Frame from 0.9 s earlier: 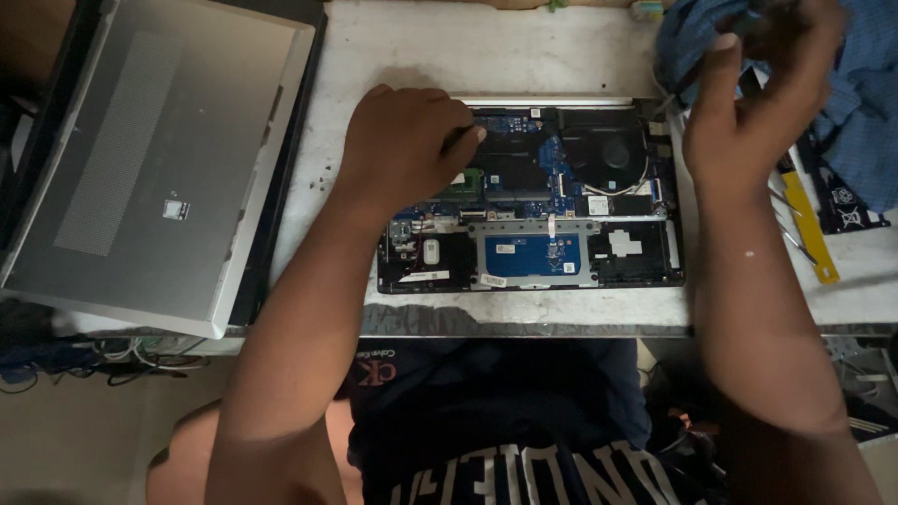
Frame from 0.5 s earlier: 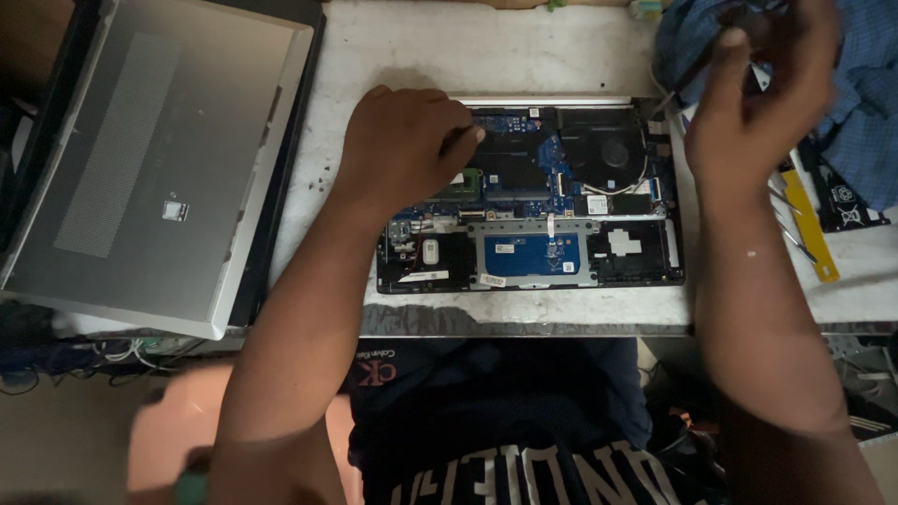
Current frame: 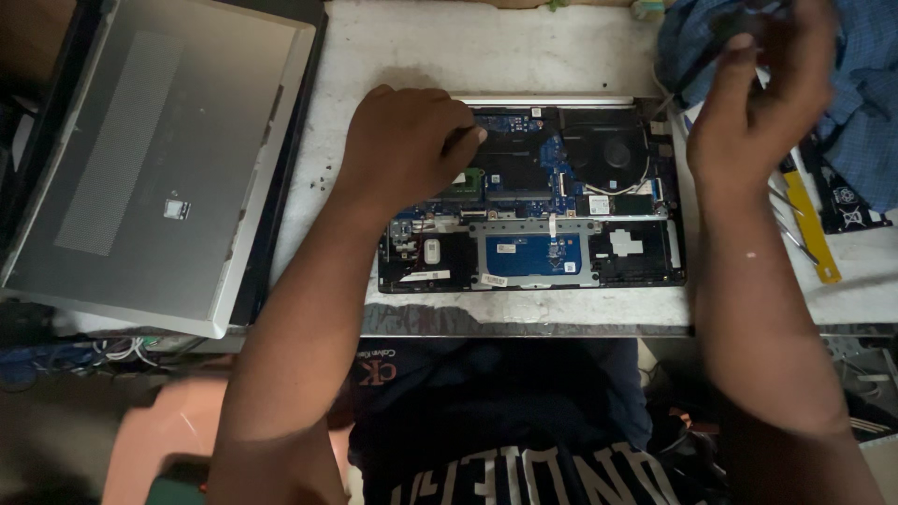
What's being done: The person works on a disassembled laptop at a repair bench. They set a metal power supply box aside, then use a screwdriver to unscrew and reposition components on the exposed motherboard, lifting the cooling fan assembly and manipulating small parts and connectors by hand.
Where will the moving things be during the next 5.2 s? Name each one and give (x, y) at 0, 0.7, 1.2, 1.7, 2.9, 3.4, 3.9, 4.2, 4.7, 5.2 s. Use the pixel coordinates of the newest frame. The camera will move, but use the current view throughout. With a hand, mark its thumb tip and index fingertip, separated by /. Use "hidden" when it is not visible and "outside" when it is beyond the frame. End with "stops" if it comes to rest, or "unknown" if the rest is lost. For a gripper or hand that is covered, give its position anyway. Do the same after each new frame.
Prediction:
green and black screwdriver: (709, 59) (724, 59) (654, 91) (651, 96) (682, 86) (634, 91) (631, 88) (619, 87) stops
left hand: (476, 134)/(454, 140) (479, 135)/(463, 134) (534, 185)/(523, 158) (522, 173)/(506, 168) (288, 172)/(293, 177) (322, 172)/(322, 182) (457, 147)/(456, 149) (482, 87)/(482, 79) (458, 80)/(461, 68) (459, 84)/(462, 75)
right hand: (729, 45)/outside (718, 56)/(810, 11) (660, 105)/(739, 55) (665, 111)/(713, 78) (691, 87)/(740, 59) (632, 106)/(700, 58) (629, 95)/(699, 53) (623, 92)/(679, 43) (625, 72)/(677, 44) (625, 78)/(664, 45)

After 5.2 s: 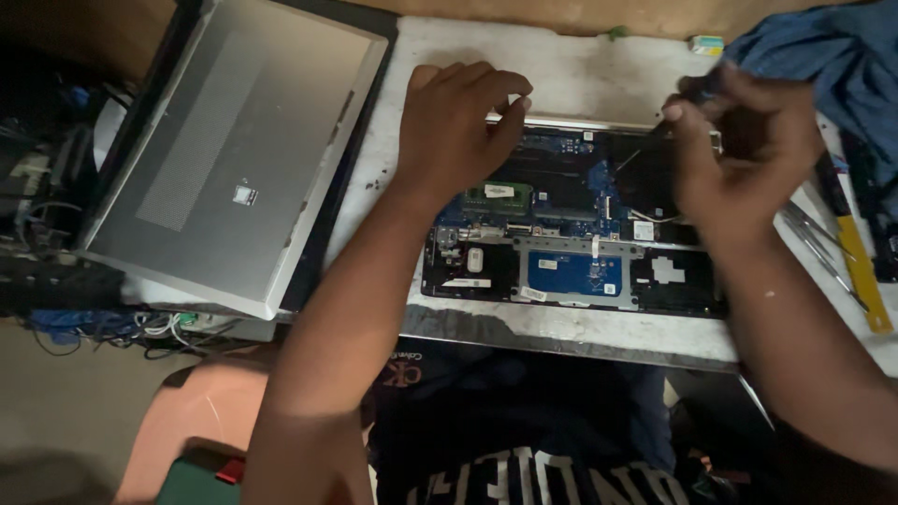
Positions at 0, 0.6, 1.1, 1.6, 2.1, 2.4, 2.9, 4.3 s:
left hand: (518, 105)/(522, 96) (520, 108)/(523, 102) (523, 110)/(523, 108) (523, 111)/(523, 110) (524, 112)/(524, 112) (525, 112)/(525, 112) (525, 114)/(523, 117) (525, 117)/(520, 121)
right hand: (683, 111)/(727, 83) (674, 96)/(726, 60) (666, 104)/(721, 60) (669, 100)/(722, 61) (668, 98)/(722, 65) (691, 97)/(723, 58) (677, 104)/(721, 63) (670, 113)/(712, 63)

